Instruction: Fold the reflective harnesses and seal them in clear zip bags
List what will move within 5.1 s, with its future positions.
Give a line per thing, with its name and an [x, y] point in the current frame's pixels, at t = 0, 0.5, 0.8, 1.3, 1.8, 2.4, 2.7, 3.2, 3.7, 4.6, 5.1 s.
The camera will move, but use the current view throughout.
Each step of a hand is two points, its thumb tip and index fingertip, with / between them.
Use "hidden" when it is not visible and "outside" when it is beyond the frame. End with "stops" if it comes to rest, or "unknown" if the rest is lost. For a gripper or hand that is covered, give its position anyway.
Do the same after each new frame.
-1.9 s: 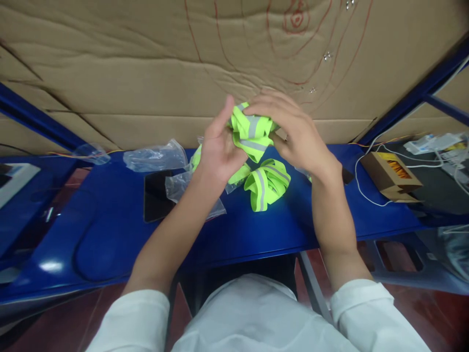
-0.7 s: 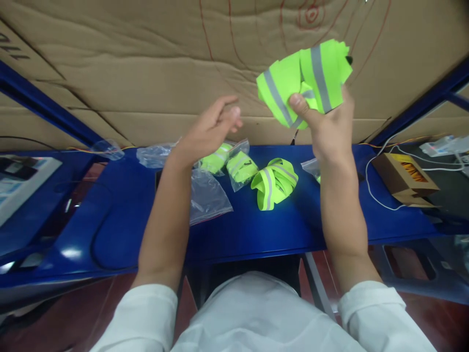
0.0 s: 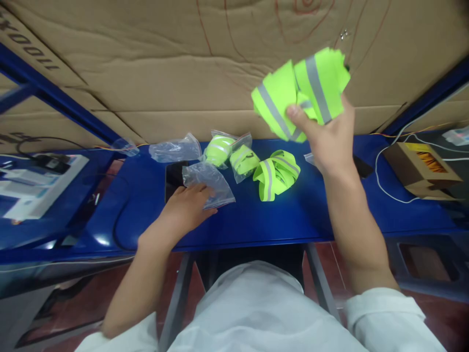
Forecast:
neon yellow reflective harness: [302, 94] [265, 207] [269, 207] [268, 215] [267, 215] [267, 213] [264, 206] [250, 192] [245, 197] [240, 202] [221, 227]
clear zip bag: [209, 185] [208, 197] [211, 198] [188, 229] [212, 224] [207, 241] [205, 243] [195, 229] [200, 214] [208, 214] [197, 228]
left hand: [212, 205]/[214, 197] [234, 206]/[234, 206] [249, 214]/[252, 199] [245, 224]/[259, 207] [257, 232]/[271, 189] [264, 239]/[260, 187] [263, 231]/[252, 182] [257, 214]/[240, 167] [255, 215]/[244, 168] [248, 203]/[253, 194] [245, 225]/[256, 212]
right hand: [288, 111]/[298, 95] [260, 211]/[265, 203] [262, 211]/[271, 199] [264, 219]/[267, 199] [265, 220]/[267, 202] [259, 216]/[272, 205] [251, 209]/[266, 199] [240, 198]/[257, 188] [245, 198]/[244, 193] [250, 196]/[252, 197] [243, 230]/[239, 237]

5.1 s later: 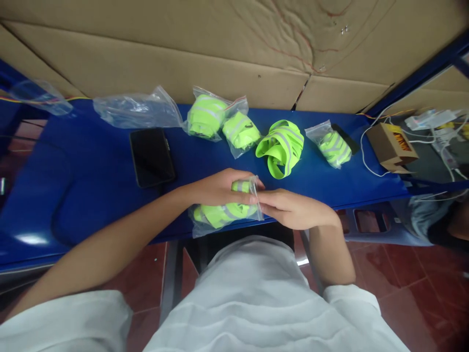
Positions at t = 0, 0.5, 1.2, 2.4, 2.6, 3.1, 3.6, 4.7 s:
neon yellow reflective harness: [227, 206] [229, 197] [229, 202] [244, 198] [245, 198] [246, 187] stops
clear zip bag: [226, 207] [230, 195] [231, 199] [245, 196] [245, 195] [247, 184] stops
left hand: [258, 202]/[263, 188] [259, 179]/[259, 169] [258, 178]/[256, 172] [250, 165]/[252, 162] [248, 166]/[248, 164] [245, 154]/[245, 150] [248, 160]/[248, 155] [239, 147]/[249, 153]
right hand: [257, 208]/[250, 215] [256, 210]/[257, 177] [249, 210]/[243, 190] [272, 192]/[272, 187] [273, 188]/[276, 184] [285, 180]/[284, 178] [282, 177]/[282, 180] [279, 179]/[280, 181]

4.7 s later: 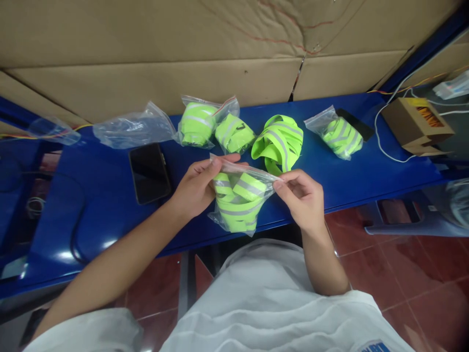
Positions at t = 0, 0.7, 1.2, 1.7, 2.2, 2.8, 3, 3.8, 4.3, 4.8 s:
neon yellow reflective harness: [239, 199] [247, 205] [244, 206] [244, 212] [243, 221] [246, 221] [245, 222] [245, 221] [244, 224] [248, 224]
clear zip bag: [240, 196] [248, 202] [244, 202] [244, 208] [242, 216] [244, 218] [243, 218] [245, 218] [243, 221] [248, 223]
left hand: [222, 157]/[238, 160] [231, 165]/[239, 162] [232, 166]/[228, 167] [240, 174]/[237, 174] [248, 186]/[244, 184] [251, 185]/[249, 186] [250, 184]/[249, 185] [251, 189]/[249, 188] [250, 192]/[248, 190] [247, 187]/[255, 185]
right hand: [272, 184]/[275, 186] [270, 184]/[271, 184] [267, 184]/[268, 184] [264, 187]/[264, 187] [255, 189]/[257, 190] [257, 188]/[257, 189] [257, 188]/[257, 189] [262, 191]/[263, 191] [265, 193]/[266, 195] [273, 194]/[270, 194]

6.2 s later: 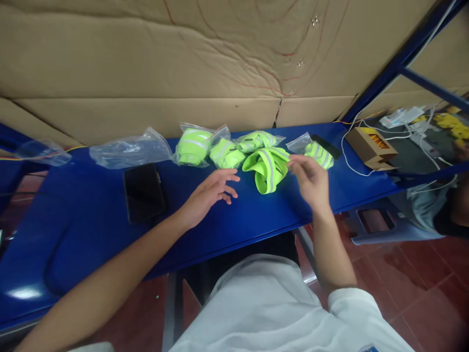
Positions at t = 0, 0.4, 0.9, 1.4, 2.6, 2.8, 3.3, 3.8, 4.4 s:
neon yellow reflective harness: [267, 168] [267, 168] [255, 174] [227, 196] [258, 192] [244, 198] [236, 204] [244, 207] [242, 203]
left hand: [228, 178]/[237, 173] [244, 199]/[247, 197] [234, 179]/[234, 180] [238, 196]/[230, 179] [243, 206]/[249, 186] [235, 199]/[243, 187] [233, 186]/[229, 174] [243, 213]/[251, 197] [246, 215]/[246, 203]
right hand: [294, 165]/[290, 157] [303, 167]/[311, 150] [251, 193]/[246, 177] [247, 245]/[235, 238] [287, 183]/[281, 176] [272, 194]/[263, 179] [255, 213]/[254, 190] [270, 206]/[262, 197] [260, 208]/[244, 197]

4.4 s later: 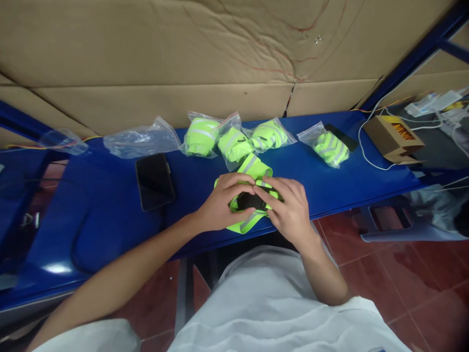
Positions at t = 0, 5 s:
neon yellow reflective harness: [251, 195] [273, 173]
left hand: [254, 207]/[254, 195] [115, 126]/[82, 87]
right hand: [268, 200]/[253, 189] [425, 82]/[418, 74]

